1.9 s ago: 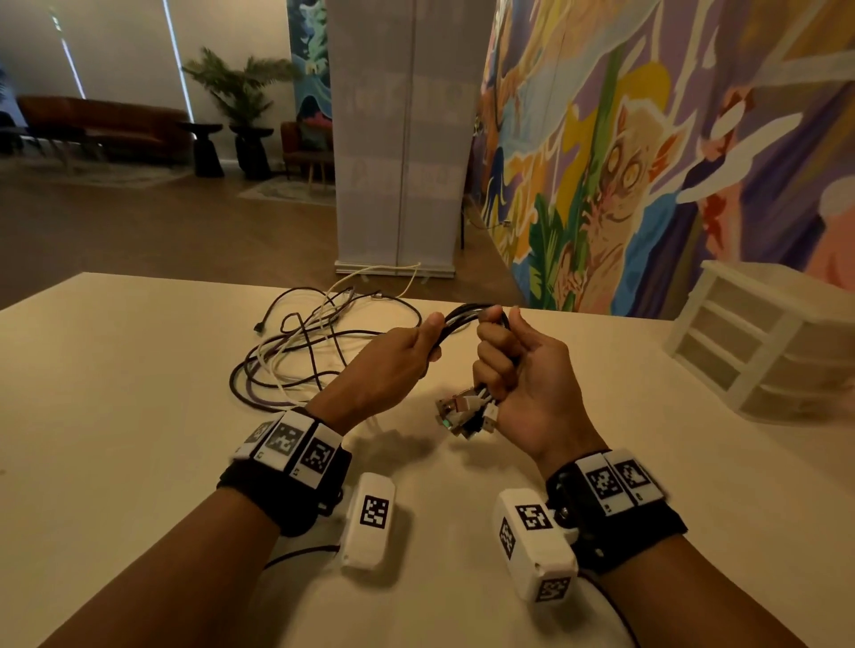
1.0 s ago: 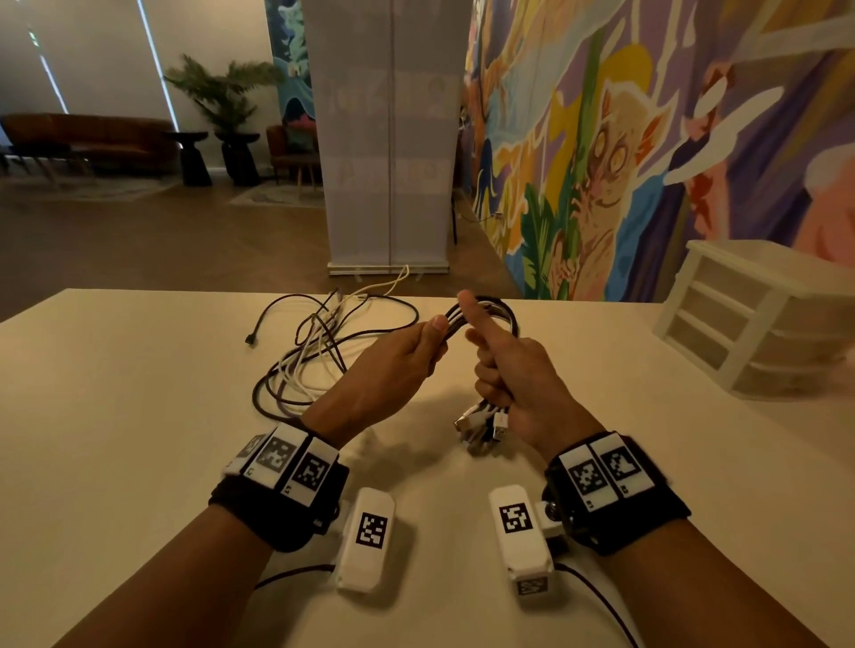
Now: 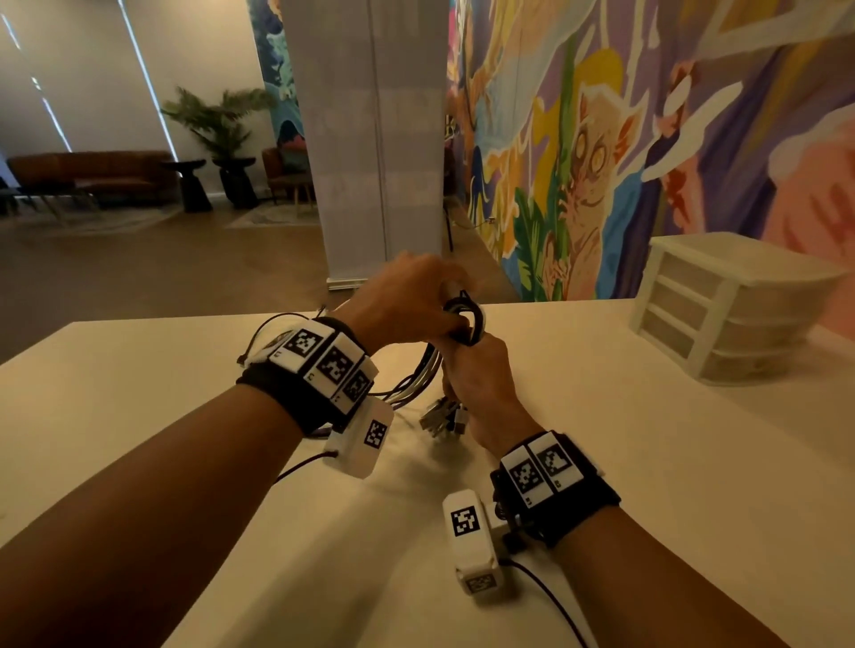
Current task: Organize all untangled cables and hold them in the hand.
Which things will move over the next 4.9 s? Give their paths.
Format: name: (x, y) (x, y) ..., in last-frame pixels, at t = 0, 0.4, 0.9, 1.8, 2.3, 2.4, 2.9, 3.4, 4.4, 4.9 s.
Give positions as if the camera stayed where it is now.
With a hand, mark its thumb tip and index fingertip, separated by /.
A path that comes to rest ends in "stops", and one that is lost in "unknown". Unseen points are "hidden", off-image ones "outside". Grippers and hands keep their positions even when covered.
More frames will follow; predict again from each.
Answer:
bundle of black and white cables: (462, 341) (471, 342) (469, 339) (441, 340) (458, 342) (456, 344) (442, 346) (498, 330) (461, 338) (463, 341)
left hand: (467, 321)/(473, 290) (471, 301)/(494, 274) (475, 295)/(490, 285) (446, 280)/(458, 263) (477, 275)/(496, 255) (467, 276)/(478, 255) (449, 284)/(462, 266) (464, 342)/(431, 304) (454, 387)/(449, 391) (449, 387)/(447, 397)
right hand: (431, 326)/(436, 350) (445, 326)/(443, 348) (433, 320)/(443, 336) (403, 350)/(399, 396) (424, 339)/(406, 328) (422, 336)/(396, 344) (404, 334)/(396, 402) (468, 311)/(434, 316) (438, 310)/(406, 316) (459, 311)/(432, 315)

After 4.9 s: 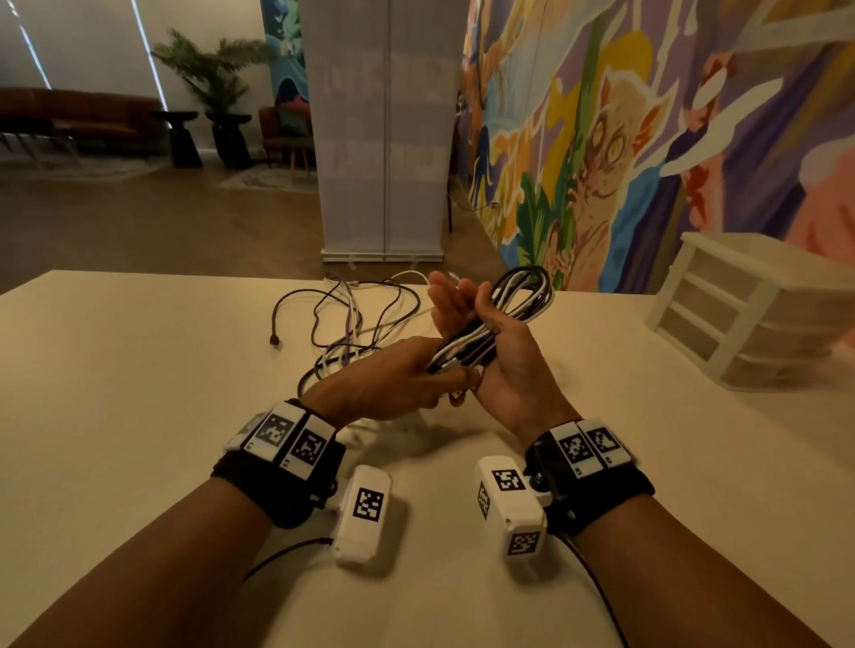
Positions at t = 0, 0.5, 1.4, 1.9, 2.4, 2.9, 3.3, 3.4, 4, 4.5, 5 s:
bundle of black and white cables: (492, 323) (507, 324) (547, 323) (553, 319) (469, 345) (437, 377) (449, 362) (458, 351) (488, 350) (475, 353) (523, 326)
left hand: (474, 371)/(471, 382) (483, 382)/(461, 404) (445, 357)/(424, 382) (431, 345)/(403, 387) (454, 344)/(436, 368) (435, 341)/(417, 345) (408, 309)/(408, 280) (436, 285)/(416, 294) (415, 281)/(424, 337) (441, 260)/(436, 326) (476, 246)/(474, 302)
right hand: (489, 291)/(458, 293) (476, 280)/(492, 317) (538, 277)/(529, 312) (550, 275)/(532, 300) (463, 262)/(467, 339) (384, 387)/(395, 381) (428, 382)/(416, 361) (437, 365)/(429, 344) (473, 356)/(476, 341) (465, 365)/(467, 347) (496, 321)/(495, 310)

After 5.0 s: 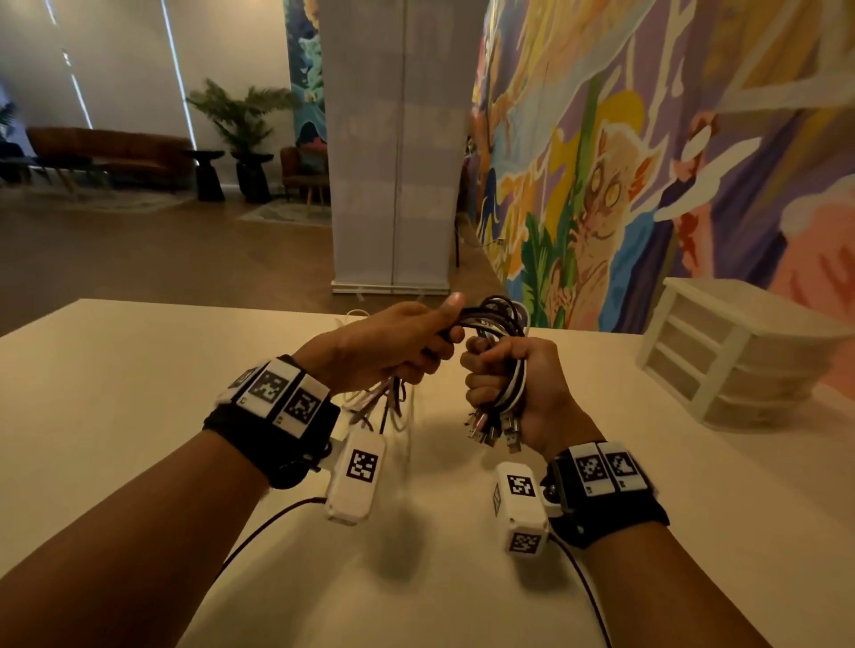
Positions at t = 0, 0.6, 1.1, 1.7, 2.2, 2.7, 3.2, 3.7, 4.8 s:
bundle of black and white cables: (504, 363) (494, 364) (475, 368) (467, 382) (460, 369) (460, 374) (503, 369) (486, 376) (528, 362)
left hand: (460, 291)/(459, 341) (466, 286)/(478, 319) (471, 302)/(471, 349) (477, 326)/(525, 315) (469, 306)/(462, 302) (471, 306)/(471, 301) (475, 335)/(499, 382) (437, 377)/(425, 395) (432, 366)/(405, 409)
right hand: (481, 358)/(480, 348) (455, 358)/(450, 358) (438, 359)/(435, 366) (422, 362)/(430, 370) (424, 382)/(409, 369) (425, 369)/(401, 379) (487, 331)/(481, 341) (472, 350)/(465, 351) (503, 314)/(513, 350)

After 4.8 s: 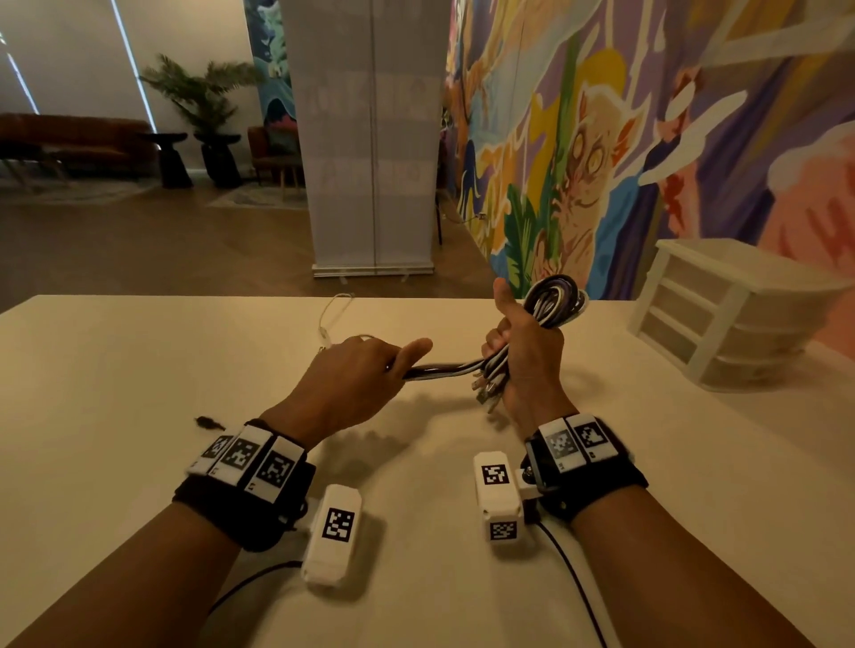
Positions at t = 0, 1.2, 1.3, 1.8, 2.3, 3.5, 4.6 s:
bundle of black and white cables: (525, 334) (443, 379) (441, 381) (451, 385) (426, 395) (447, 362) (465, 360)
left hand: (425, 344)/(399, 391) (424, 319)/(424, 340) (421, 322)/(419, 341) (410, 321)/(412, 327) (383, 296)/(383, 317) (401, 307)/(405, 370) (478, 307)/(503, 261)
right hand: (496, 285)/(509, 322) (458, 280)/(406, 365) (430, 289)/(396, 379) (423, 386)/(411, 385) (380, 417)/(387, 429) (407, 341)/(405, 359) (424, 329)/(426, 339)

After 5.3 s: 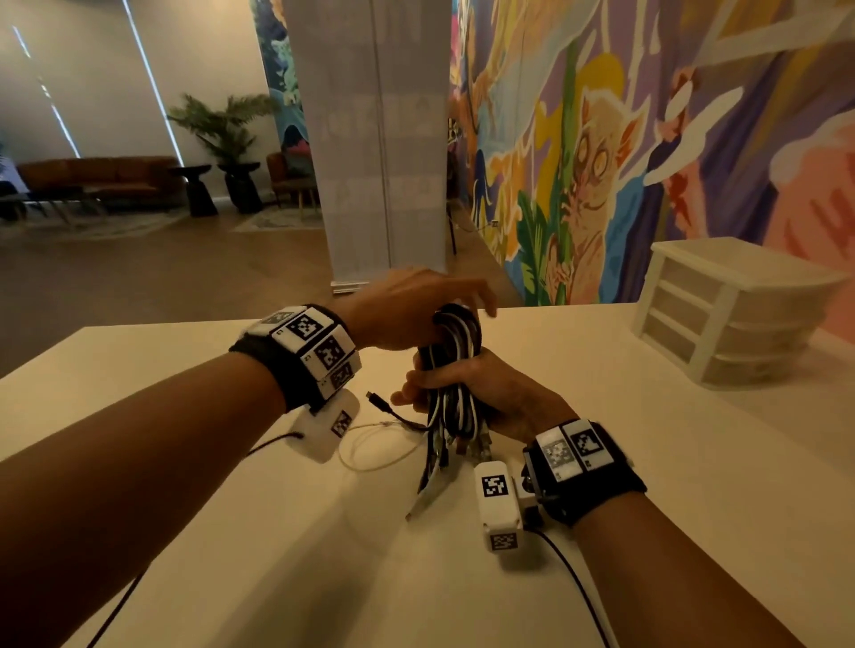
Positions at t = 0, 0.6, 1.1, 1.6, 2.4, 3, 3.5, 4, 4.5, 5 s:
bundle of black and white cables: (453, 377) (434, 373) (446, 371) (485, 347) (483, 350) (480, 349) (531, 338) (446, 365) (448, 383) (458, 379)
left hand: (448, 327)/(489, 306) (426, 308)/(434, 305) (433, 332)/(449, 307) (432, 315)/(440, 338) (413, 365)/(428, 352) (433, 362)/(433, 371) (407, 366)/(410, 385) (397, 337)/(408, 332) (404, 327)/(405, 316) (439, 343)/(465, 303)
right hand: (412, 384)/(409, 376) (394, 409)/(398, 389) (400, 367)/(413, 386) (459, 316)/(434, 304) (468, 312)/(449, 318) (468, 310)/(453, 319) (520, 283)/(513, 328) (422, 332)/(420, 366) (412, 375)/(408, 380) (425, 373)/(409, 377)

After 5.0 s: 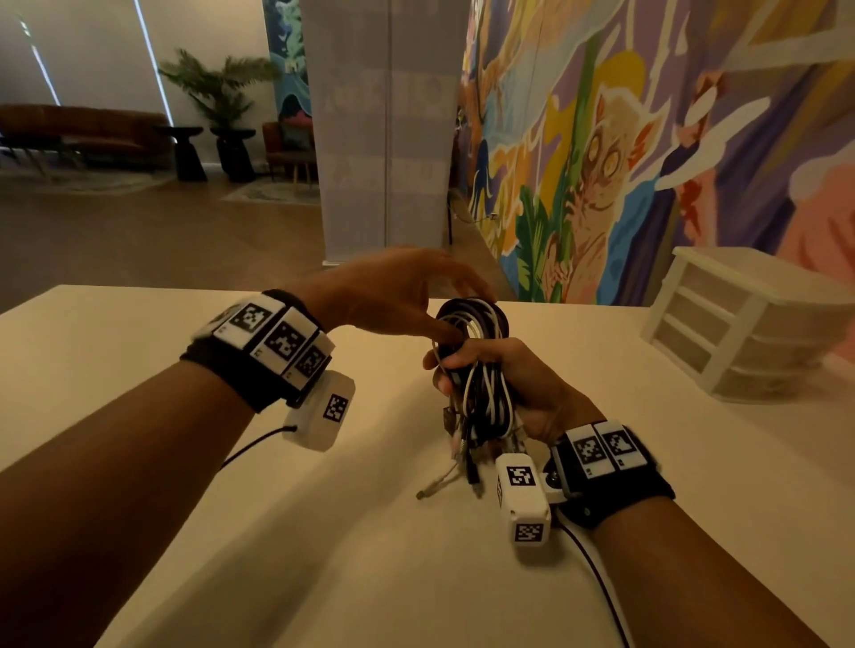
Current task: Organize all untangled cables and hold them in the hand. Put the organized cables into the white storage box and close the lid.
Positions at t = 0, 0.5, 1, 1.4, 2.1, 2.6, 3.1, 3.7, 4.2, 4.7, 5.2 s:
bundle of black and white cables: (478, 371) (481, 366) (561, 334) (582, 321) (536, 341) (579, 351) (850, 372) outside outside outside outside
top drawer of white storage box: (749, 294) (749, 294) (749, 294) (749, 294) (749, 294) (749, 294) (749, 294) (749, 294) (778, 312) (806, 313) (851, 365)
left hand: (461, 332)/(491, 291) (477, 316)/(507, 299) (515, 340)/(488, 351) (498, 296)/(499, 321) (516, 314)/(516, 308) (546, 290)/(533, 303) (749, 352)/(736, 331) (777, 330)/(803, 290) (795, 305)/(798, 298) (789, 302)/(798, 291) (798, 306)/(801, 290)
right hand: (442, 363)/(425, 366) (444, 352)/(437, 356) (544, 302)/(518, 296) (550, 295)/(532, 293) (491, 335)/(492, 333) (545, 331)/(534, 339) (806, 356)/(806, 353) (835, 369)/(831, 340) outside outside outside

